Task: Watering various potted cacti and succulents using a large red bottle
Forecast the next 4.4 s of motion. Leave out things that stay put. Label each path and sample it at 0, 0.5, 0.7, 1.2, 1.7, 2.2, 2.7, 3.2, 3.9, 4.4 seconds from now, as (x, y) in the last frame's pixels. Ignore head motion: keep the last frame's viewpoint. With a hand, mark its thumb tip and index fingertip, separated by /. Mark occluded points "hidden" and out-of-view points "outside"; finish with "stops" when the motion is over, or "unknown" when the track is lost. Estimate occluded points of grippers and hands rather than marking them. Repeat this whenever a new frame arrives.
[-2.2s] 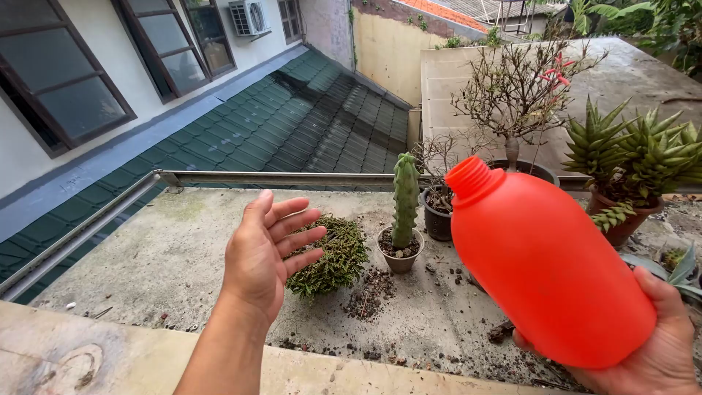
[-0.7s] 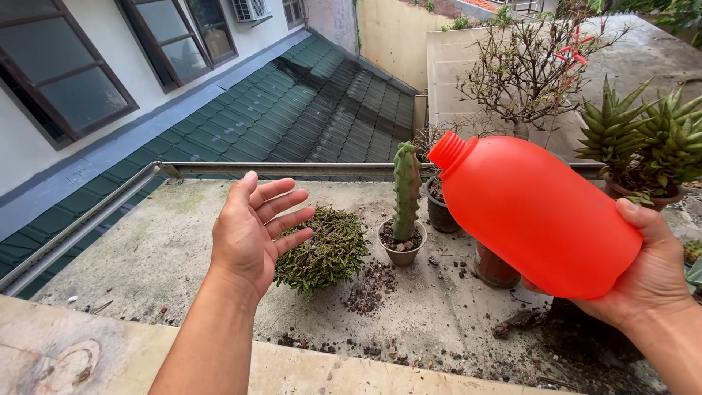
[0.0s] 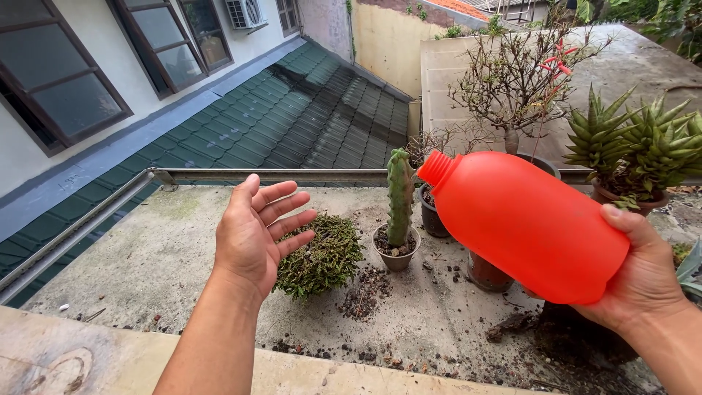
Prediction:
large red plastic bottle: (526, 225) (525, 226) (525, 227) (533, 227) (533, 225) (526, 224) (542, 235) (548, 236) (533, 234) (544, 233)
left hand: (255, 179)/(296, 186) (252, 179)/(295, 186) (254, 179)/(294, 185) (295, 182)/(328, 190) (288, 180)/(322, 186) (388, 199)/(395, 201) (462, 212)/(468, 224) (485, 232)/(467, 212) (475, 240)/(456, 212) (484, 238)/(459, 204)
right hand: (606, 212)/(562, 191) (603, 211)/(556, 189) (605, 213)/(555, 191) (616, 210)/(566, 189) (618, 211)/(563, 187) (609, 212)/(561, 193) (634, 220)/(579, 203) (642, 223)/(594, 205) (624, 215)/(568, 201) (641, 216)/(582, 204)

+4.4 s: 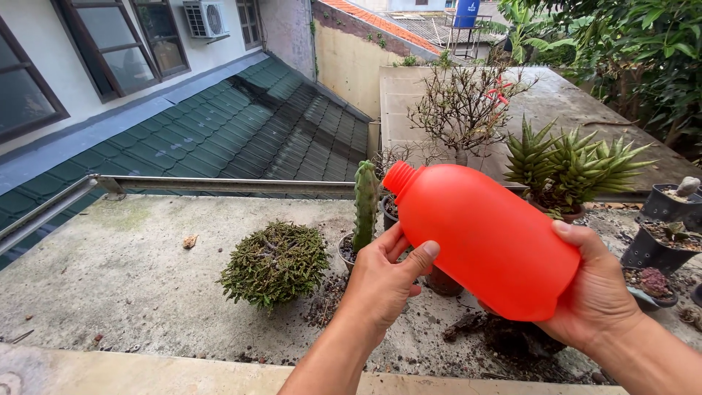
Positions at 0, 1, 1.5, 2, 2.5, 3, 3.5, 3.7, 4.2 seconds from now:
large red plastic bottle: (485, 239) (487, 241) (486, 241) (486, 243) (469, 249) (416, 253) (404, 252) (402, 251) (392, 247)
left hand: (435, 242)/(414, 214) (437, 240)/(424, 216) (437, 241)/(423, 218) (435, 242)/(423, 214) (417, 254)/(395, 218) (360, 257)/(351, 229) (346, 259)/(336, 234) (345, 256)/(334, 232) (336, 251)/(326, 232)
right hand: (558, 224)/(515, 214) (555, 222)/(522, 216) (554, 222)/(516, 214) (557, 228)/(517, 215) (547, 233)/(501, 220) (482, 227)/(450, 217) (464, 222)/(439, 217) (462, 218)/(427, 216) (449, 216)/(420, 212)

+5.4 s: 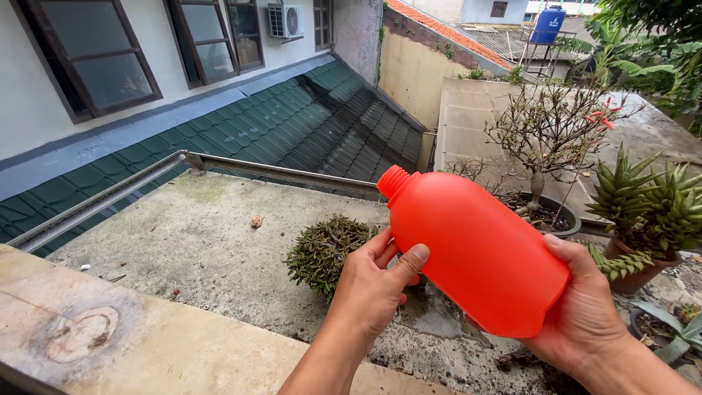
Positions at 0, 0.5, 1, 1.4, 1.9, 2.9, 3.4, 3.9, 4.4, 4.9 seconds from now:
large red plastic bottle: (476, 251) (500, 244) (478, 225) (474, 217) (496, 208) (510, 212) (511, 219) (499, 228) (487, 238) (482, 235)
left hand: (424, 245)/(396, 221) (470, 258)/(410, 203) (445, 238)/(386, 201) (443, 228)/(379, 193) (459, 214)/(394, 180) (472, 215)/(414, 178) (473, 222)/(414, 184) (463, 233)/(414, 200) (450, 242)/(402, 213) (446, 240)/(400, 214)
right hand: (546, 239)/(510, 226) (580, 234)/(541, 226) (554, 206)/(512, 203) (550, 197)/(520, 198) (582, 188)/(533, 187) (595, 190)/(553, 190) (598, 193)/(550, 197) (578, 202)/(542, 208) (560, 212)/(525, 212) (556, 205)/(517, 212)

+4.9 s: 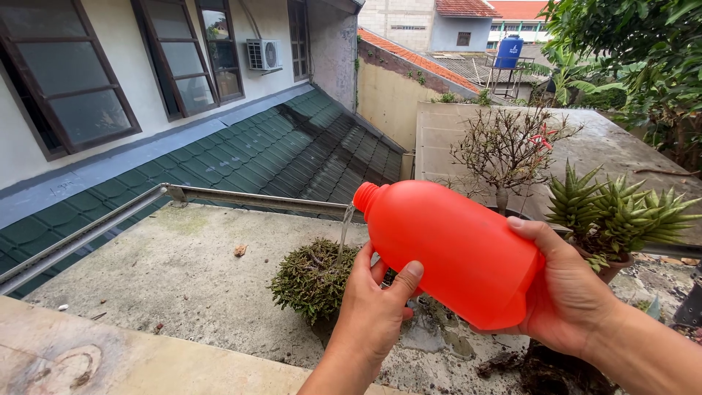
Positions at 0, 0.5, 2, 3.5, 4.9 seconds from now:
large red plastic bottle: (451, 252) (448, 252) (601, 254) (593, 215) (576, 209)
left hand: (416, 259)/(376, 236) (412, 259)/(373, 235) (559, 260)/(487, 212) (562, 214)/(527, 193) (545, 208)/(511, 194)
right hand: (512, 221)/(482, 228) (509, 222)/(480, 228) outside/(649, 240) (666, 186)/(627, 200) (640, 182)/(609, 196)

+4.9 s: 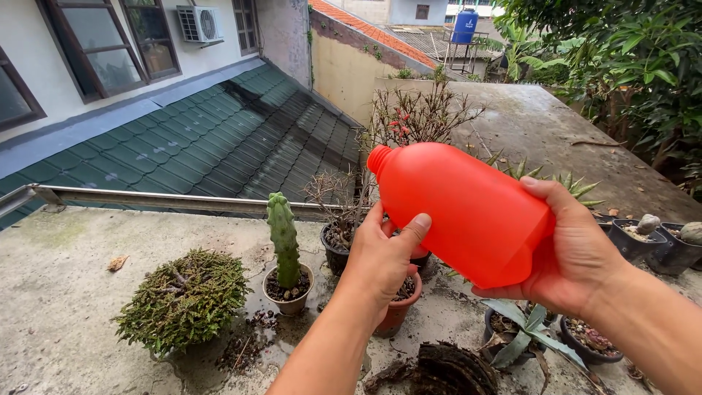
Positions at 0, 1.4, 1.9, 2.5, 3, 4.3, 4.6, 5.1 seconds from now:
large red plastic bottle: (462, 213) (459, 213) (457, 212) (457, 212) (457, 212) (454, 215) (450, 215) (465, 234)
left hand: (424, 215)/(402, 194) (420, 216)/(403, 196) (419, 216)/(402, 194) (420, 215)/(402, 194) (420, 215)/(404, 196) (418, 216)/(402, 199) (414, 217)/(399, 201) (430, 243)/(413, 213)
right hand: (523, 182)/(498, 196) (519, 180)/(496, 195) (515, 178)/(494, 195) (516, 177)/(495, 194) (516, 177)/(495, 194) (512, 179)/(494, 192) (507, 179)/(488, 194) (528, 204)/(495, 214)

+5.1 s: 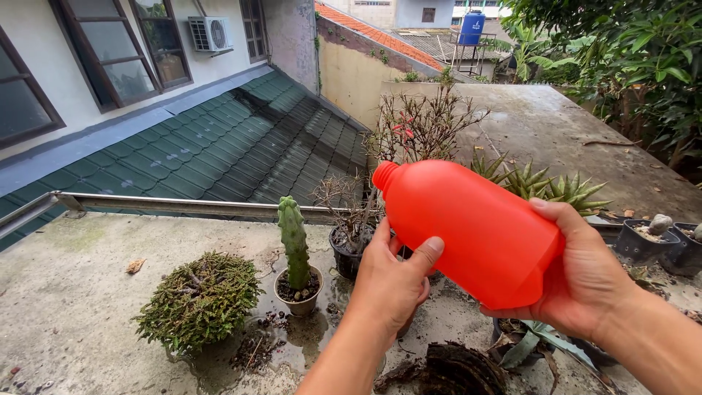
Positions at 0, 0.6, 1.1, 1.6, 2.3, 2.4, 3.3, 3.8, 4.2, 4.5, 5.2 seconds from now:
large red plastic bottle: (469, 232) (526, 280) (542, 306) (538, 270) (546, 257) (548, 269) (542, 297) (539, 302) (535, 295) (533, 257) (522, 245)
left hand: (435, 240)/(419, 212) (493, 294)/(429, 259) (507, 321)/(452, 287) (487, 282)/(439, 255) (443, 244)/(428, 228) (443, 254)/(440, 243) (421, 282)/(440, 219) (416, 284)/(426, 249) (439, 258)/(450, 275) (445, 214)/(446, 238) (487, 243)/(437, 214)
right hand: (530, 201)/(499, 212) (607, 256)/(562, 255) (636, 278)/(583, 278) (633, 242)/(580, 239) (655, 223)/(584, 221) (661, 239)/(599, 231) (641, 268)/(584, 253) (638, 277)/(576, 259) (633, 273)/(591, 261) (627, 229)/(590, 229) (606, 217)/(563, 222)

